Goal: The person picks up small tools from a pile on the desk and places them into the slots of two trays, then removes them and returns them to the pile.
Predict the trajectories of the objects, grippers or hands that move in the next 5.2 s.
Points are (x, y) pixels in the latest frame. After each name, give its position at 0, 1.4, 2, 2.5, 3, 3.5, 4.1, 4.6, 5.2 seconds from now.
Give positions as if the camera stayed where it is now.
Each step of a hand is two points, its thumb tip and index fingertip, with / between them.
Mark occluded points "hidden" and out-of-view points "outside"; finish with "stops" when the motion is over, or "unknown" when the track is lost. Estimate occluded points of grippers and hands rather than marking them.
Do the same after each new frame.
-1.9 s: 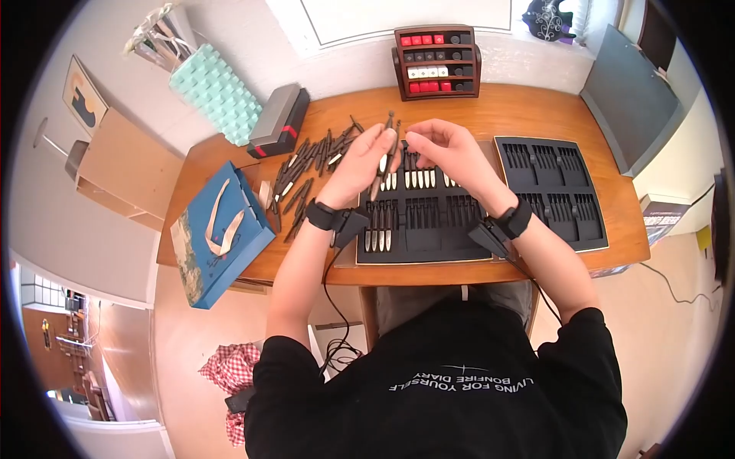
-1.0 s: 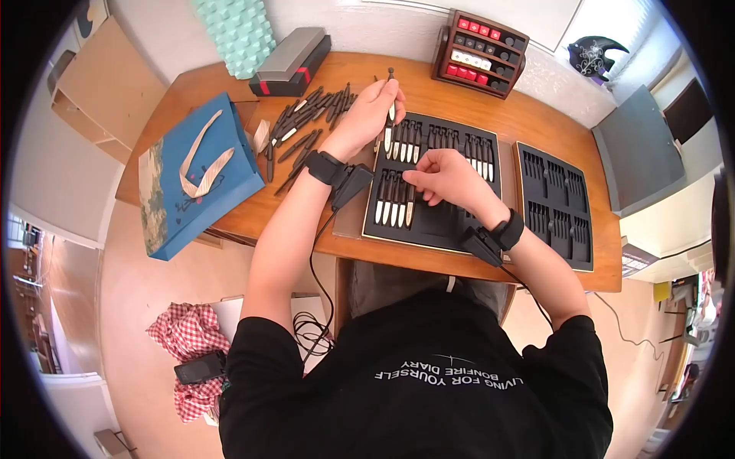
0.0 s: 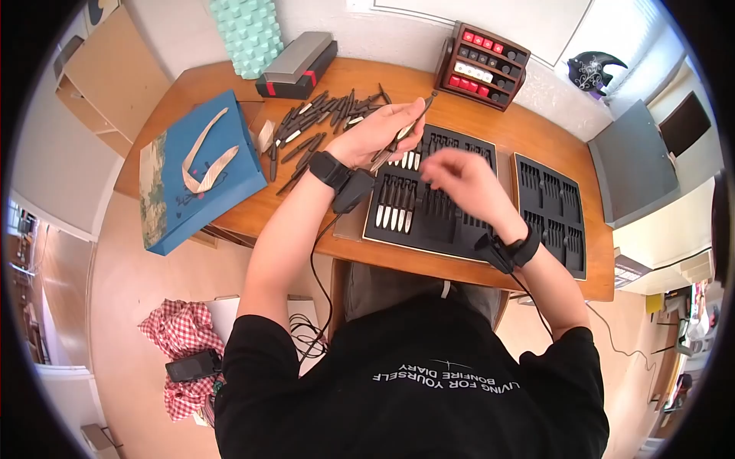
small brown tool with white blade: (415, 118) (425, 214) stops
small brown tool with white blade: hidden hidden hidden (434, 177) (434, 217) (431, 222) (431, 219) stops
small brown tool with white blade: hidden hidden hidden hidden (399, 146) (398, 149) (412, 144) (431, 149) (450, 192)
bunch of small brown tools: (388, 153) (393, 151) (400, 142) (399, 147) hidden hidden hidden hidden hidden
left hand: (421, 100)/(418, 129) (426, 108)/(416, 132) (419, 110)/(418, 121) (419, 110)/(420, 120) (419, 113)/(420, 121) (421, 115)/(421, 123) (421, 119)/(422, 129) (437, 135)/(435, 135) (437, 134)/(436, 135)
right hand: (429, 171)/(426, 172) (439, 224)/(433, 209) (428, 165)/(430, 171) (435, 173)/(437, 161) (442, 198)/(444, 198) (445, 233)/(436, 217) (444, 244)/(440, 217) (445, 154)/(451, 151) (448, 186)/(450, 188)

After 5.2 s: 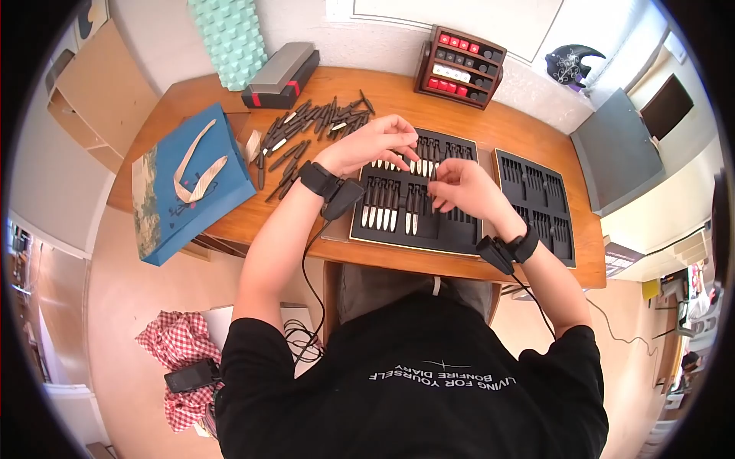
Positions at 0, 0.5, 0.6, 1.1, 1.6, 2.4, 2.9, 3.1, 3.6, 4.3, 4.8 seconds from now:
small brown tool with white blade: (433, 190) (424, 214) stops
small brown tool with white blade: hidden hidden hidden hidden hidden hidden hidden hidden hidden (400, 109) (434, 167)
bunch of small brown tools: (289, 162) (289, 162) (289, 162) (289, 162) (289, 162) (299, 173) (287, 158) (287, 150) (317, 133) (380, 133) (377, 120)
left hand: (416, 135)/(415, 136) (415, 134)/(413, 140) (414, 134)/(413, 140) (418, 141)/(415, 146) (414, 136)/(413, 143) (322, 181)/(288, 162) (302, 151)/(292, 143) (311, 140)/(294, 138) (335, 111)/(326, 119) (389, 120)/(384, 125) (390, 117)/(382, 117)
right hand: (429, 184)/(432, 186) (433, 208)/(441, 208) (436, 208)/(440, 205) (431, 250)/(431, 223) (433, 228)/(432, 220) (501, 168)/(489, 167) (515, 170)/(501, 170) (516, 169)/(504, 170) (517, 172)/(506, 170) (418, 105)/(413, 108) (436, 155)/(433, 142)

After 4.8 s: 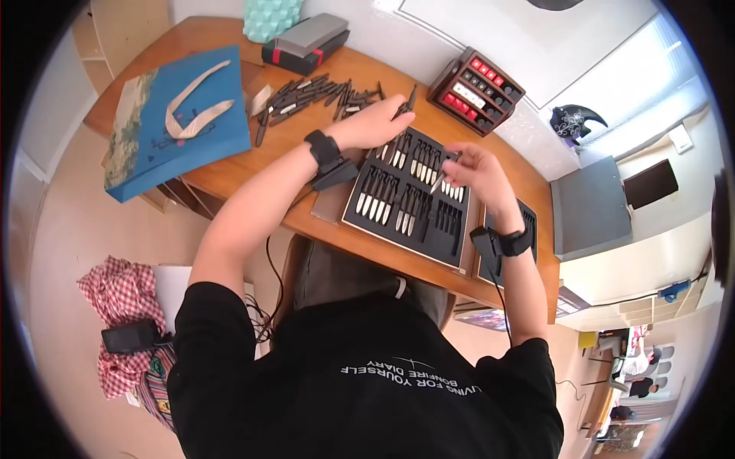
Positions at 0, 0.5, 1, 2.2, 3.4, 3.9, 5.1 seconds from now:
small brown tool with white blade: (442, 174) (426, 221) stops
small brown tool with white blade: hidden hidden hidden (444, 177) (420, 218) stops
bunch of small brown tools: (400, 115) (402, 113) (403, 115) (392, 152) (391, 155) (397, 157) (399, 141)
left hand: (413, 117)/(402, 114) (413, 118)/(402, 113) (414, 120)/(401, 115) (426, 136)/(420, 143) (425, 140)/(420, 148) (427, 142)/(421, 148) (422, 116)/(414, 127)
right hand: (447, 164)/(444, 152) (428, 216)/(437, 191) (429, 224)/(434, 208) (468, 158)/(458, 160) (435, 230)/(431, 211) (428, 225)/(431, 221) (445, 175)/(439, 172)

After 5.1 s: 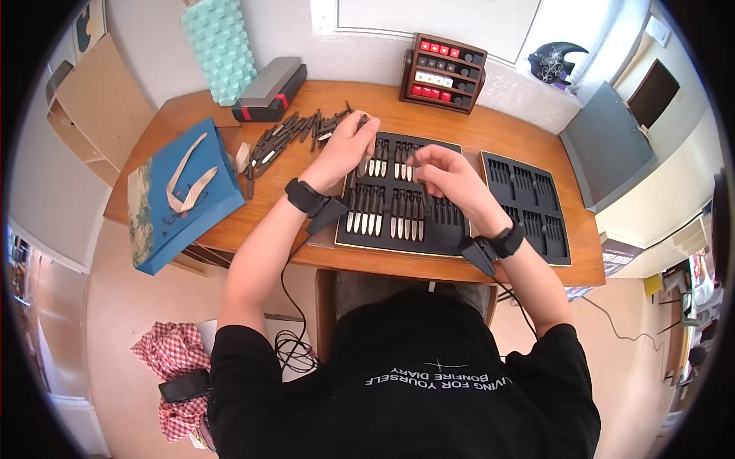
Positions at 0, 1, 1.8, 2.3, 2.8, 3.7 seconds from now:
small brown tool with white blade: (420, 179) (434, 221) stops
small brown tool with white blade: hidden hidden hidden hidden (413, 160) (454, 221)
bunch of small brown tools: (358, 153) (361, 155) (363, 161) (358, 164) (363, 167) (362, 174)
left hand: (376, 120)/(374, 133) (378, 122)/(375, 136) (384, 122)/(378, 141) (375, 116)/(383, 139) (379, 119)/(375, 148) (375, 119)/(372, 145)
right hand: (416, 168)/(411, 167) (443, 226)/(439, 215) (397, 180)/(401, 177) (365, 166)/(380, 147) (405, 179)/(405, 164) (452, 205)/(459, 207)

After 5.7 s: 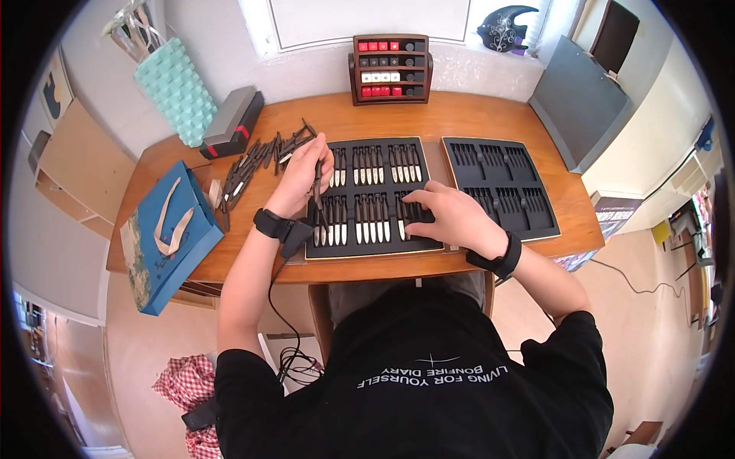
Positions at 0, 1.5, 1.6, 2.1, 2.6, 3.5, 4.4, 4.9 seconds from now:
small brown tool with white blade: hidden (321, 180) (325, 184) (352, 178) (423, 192) (412, 219) stops
small brown tool with white blade: hidden hidden hidden hidden hidden (329, 197) (360, 197) (420, 210)
bunch of small brown tools: (318, 187) (319, 199) (322, 205) (318, 163) (316, 168) hidden hidden hidden
left hand: (321, 134)/(321, 159) (322, 135)/(325, 157) (324, 133)/(331, 156) (314, 132)/(323, 151) (331, 165)/(314, 176) (335, 176)/(331, 180) (346, 188)/(348, 185) (346, 174)/(345, 179)
right hand: (414, 228)/(410, 200) (348, 186)/(356, 177) (324, 183)/(337, 172) (348, 181)/(347, 173) (424, 182)/(419, 178) (425, 205)/(419, 195) (382, 193)/(387, 190) (418, 193)/(420, 193)

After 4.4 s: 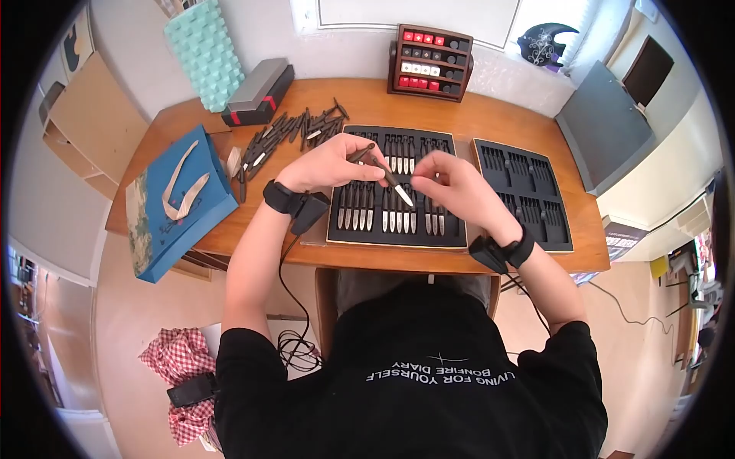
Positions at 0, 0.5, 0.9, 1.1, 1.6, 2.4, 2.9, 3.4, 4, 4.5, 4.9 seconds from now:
small brown tool with white blade: (395, 185) (451, 207) (449, 212) stops
small brown tool with white blade: (358, 155) (359, 148) (360, 149) (361, 149) (347, 162) (398, 186) (457, 213) stops
left hand: (383, 173)/(385, 171) (384, 159)/(381, 164) (386, 159)/(382, 164) (385, 154)/(383, 164) (372, 130)/(370, 158) (390, 161)/(391, 165) (386, 153)/(386, 157) (384, 151)/(384, 154) (318, 110)/(316, 112) (289, 141)/(274, 136) (287, 139)/(274, 137)
right hand: (418, 184)/(422, 181) (451, 189)/(453, 190) (452, 196)/(458, 187) (459, 205)/(456, 194) (453, 216)/(459, 216) (397, 177)/(403, 171) (456, 194)/(459, 193) (459, 215)/(462, 209) (469, 171)/(460, 174) (486, 162)/(471, 165) (483, 165)/(469, 169)

